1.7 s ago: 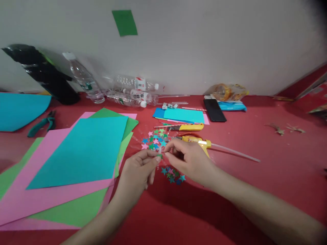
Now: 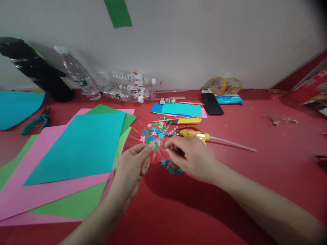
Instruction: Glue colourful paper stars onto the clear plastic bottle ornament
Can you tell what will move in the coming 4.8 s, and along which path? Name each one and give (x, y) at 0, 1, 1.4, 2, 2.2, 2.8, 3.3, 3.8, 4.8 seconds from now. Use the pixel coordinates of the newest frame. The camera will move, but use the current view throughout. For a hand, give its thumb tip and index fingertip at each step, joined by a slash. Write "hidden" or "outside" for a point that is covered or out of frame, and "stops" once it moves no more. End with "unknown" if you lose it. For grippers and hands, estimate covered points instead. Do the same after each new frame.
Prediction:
left hand: (156, 143)/(153, 156) (143, 149)/(142, 147) (156, 152)/(148, 131) (157, 147)/(153, 126) (159, 150)/(156, 128) (175, 176)/(182, 172) (169, 171)/(176, 166) (167, 172)/(174, 166) (170, 165)/(170, 170)
right hand: (169, 150)/(167, 152) (172, 147)/(165, 144) (179, 140)/(172, 138) (186, 132)/(183, 133) (192, 144)/(190, 145) (185, 154)/(187, 156) (181, 166)/(181, 164) (177, 173)/(179, 171) (179, 165)/(179, 167)

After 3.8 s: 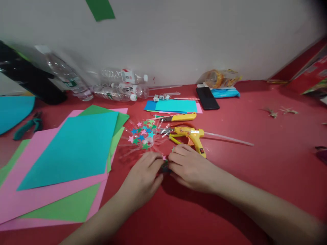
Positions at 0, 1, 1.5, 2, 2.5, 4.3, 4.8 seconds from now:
yellow hot glue gun: (190, 133) (190, 133) (190, 133) (190, 133) (189, 132) (193, 168) (194, 168)
turquoise paper star: hidden (167, 166) (168, 166) (164, 163) (171, 170) (150, 154) (150, 154)
left hand: (160, 171)/(167, 165) (162, 165)/(163, 169) (166, 165)/(164, 171) (170, 166)/(167, 173) (172, 171)/(168, 177) (147, 156)/(151, 159) (148, 156)/(152, 160)
right hand: (170, 172)/(172, 170) (171, 163)/(171, 165) (172, 164)/(173, 168) (169, 169)/(168, 169) (191, 140)/(198, 145) (186, 178)/(185, 173) unknown

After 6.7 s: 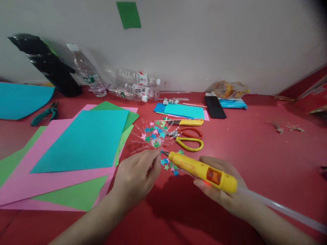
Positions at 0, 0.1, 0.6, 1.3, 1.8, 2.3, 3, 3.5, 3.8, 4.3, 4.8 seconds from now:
yellow hot glue gun: (203, 171) (206, 171) (205, 137) (200, 140) stops
turquoise paper star: (161, 152) (163, 156) (173, 168) (173, 167) (176, 150) (165, 144) (167, 149) (166, 150) stops
left hand: (158, 159)/(161, 159) (159, 162)/(163, 161) (170, 166)/(170, 177) (172, 164)/(172, 175) (158, 157)/(163, 160) (157, 150)/(160, 142) (159, 155)/(164, 150) (159, 155)/(163, 149) (161, 154)/(165, 149) stops
right hand: (194, 180)/(197, 182) (196, 177)/(202, 180) (201, 143)/(208, 154) (181, 169)/(178, 169) (180, 147)/(179, 152) (171, 145)/(168, 147) (171, 150)/(171, 152) (171, 149)/(171, 152) (169, 149)/(171, 151) (169, 149)/(171, 152) (168, 152)/(168, 151)

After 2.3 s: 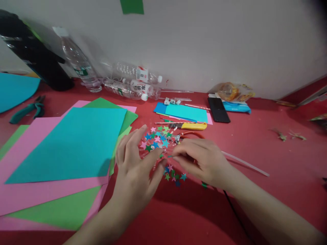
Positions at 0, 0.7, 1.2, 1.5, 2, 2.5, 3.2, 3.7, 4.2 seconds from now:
turquoise paper star: (169, 155) (170, 160) (169, 160) (169, 161) (169, 161) (167, 161) (169, 163) (169, 162) (164, 152)
left hand: (159, 159)/(162, 151) (161, 165)/(167, 160) (161, 165)/(167, 160) (163, 164)/(169, 160) (163, 162)/(168, 161) (162, 161)/(168, 160) (162, 164)/(168, 161) (161, 165)/(168, 160) (156, 159)/(160, 145)
right hand: (176, 157)/(172, 159) (176, 162)/(175, 164) (175, 160)/(175, 164) (173, 159)/(175, 162) (173, 160)/(175, 163) (171, 163)/(172, 162) (173, 167)/(175, 169) (175, 165)/(176, 166) (171, 154)/(170, 154)

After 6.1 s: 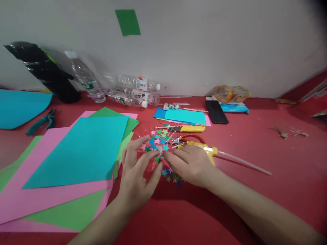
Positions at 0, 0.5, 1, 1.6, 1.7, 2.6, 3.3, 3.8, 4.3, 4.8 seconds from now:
left hand: (157, 161)/(161, 154) (155, 160)/(159, 154) (155, 159)/(158, 152) (140, 148)/(143, 142) (139, 148)/(142, 141) (135, 144)/(137, 136) (133, 142)/(137, 140) (131, 140)/(137, 135) (135, 142)/(144, 150) (152, 160)/(155, 151)
right hand: (170, 158)/(166, 156) (169, 157)/(165, 154) (173, 162)/(169, 157) (185, 143)/(175, 143) (185, 146)/(175, 145) (182, 148)/(174, 146) (168, 165)/(160, 157) (175, 158)/(166, 153) (182, 146)/(173, 143) (173, 161)/(165, 154)

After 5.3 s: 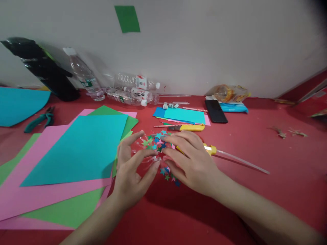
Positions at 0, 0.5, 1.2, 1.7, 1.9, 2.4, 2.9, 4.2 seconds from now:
left hand: (156, 160)/(157, 154) (155, 158)/(155, 153) (153, 157)/(155, 155) (151, 159)/(155, 156) (154, 161)/(160, 159) (153, 158)/(159, 155) (155, 161)/(162, 157) (157, 162)/(163, 162)
right hand: (168, 160)/(162, 152) (169, 157)/(163, 155) (171, 153)/(167, 150) (170, 162)/(166, 162) (170, 162)/(167, 160) (170, 159)/(167, 159) (169, 162)/(168, 162) (168, 164)/(166, 163)

